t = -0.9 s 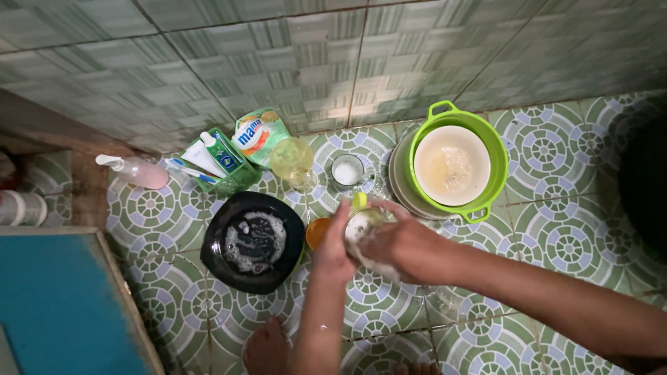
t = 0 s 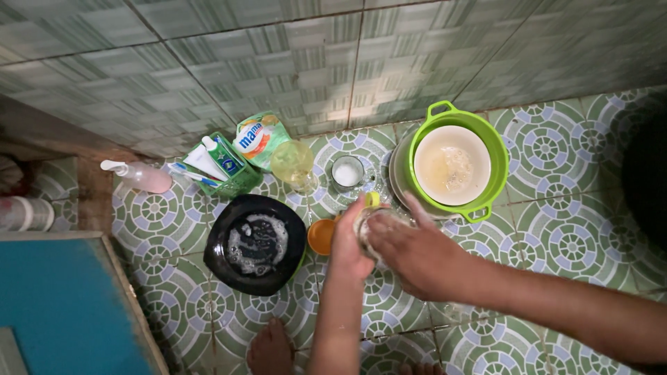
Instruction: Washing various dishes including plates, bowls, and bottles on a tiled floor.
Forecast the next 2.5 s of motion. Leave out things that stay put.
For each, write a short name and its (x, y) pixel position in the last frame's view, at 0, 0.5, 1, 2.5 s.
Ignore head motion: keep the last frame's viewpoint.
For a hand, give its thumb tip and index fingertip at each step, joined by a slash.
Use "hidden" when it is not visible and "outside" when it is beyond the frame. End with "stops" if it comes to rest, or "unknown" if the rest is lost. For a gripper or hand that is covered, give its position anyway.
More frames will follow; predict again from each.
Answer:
clear mug with yellow-green handle: (375, 226) (371, 237) (361, 244) (357, 212)
soapy dish scrubber: (368, 235) (377, 246) (363, 258) (363, 209)
left hand: (359, 197)/(380, 205) (357, 209)/(373, 210) (348, 219)/(363, 215) (341, 192)/(350, 189)
right hand: (399, 255)/(371, 229) (403, 271)/(383, 258) (383, 272)/(357, 249) (377, 292)/(346, 218)

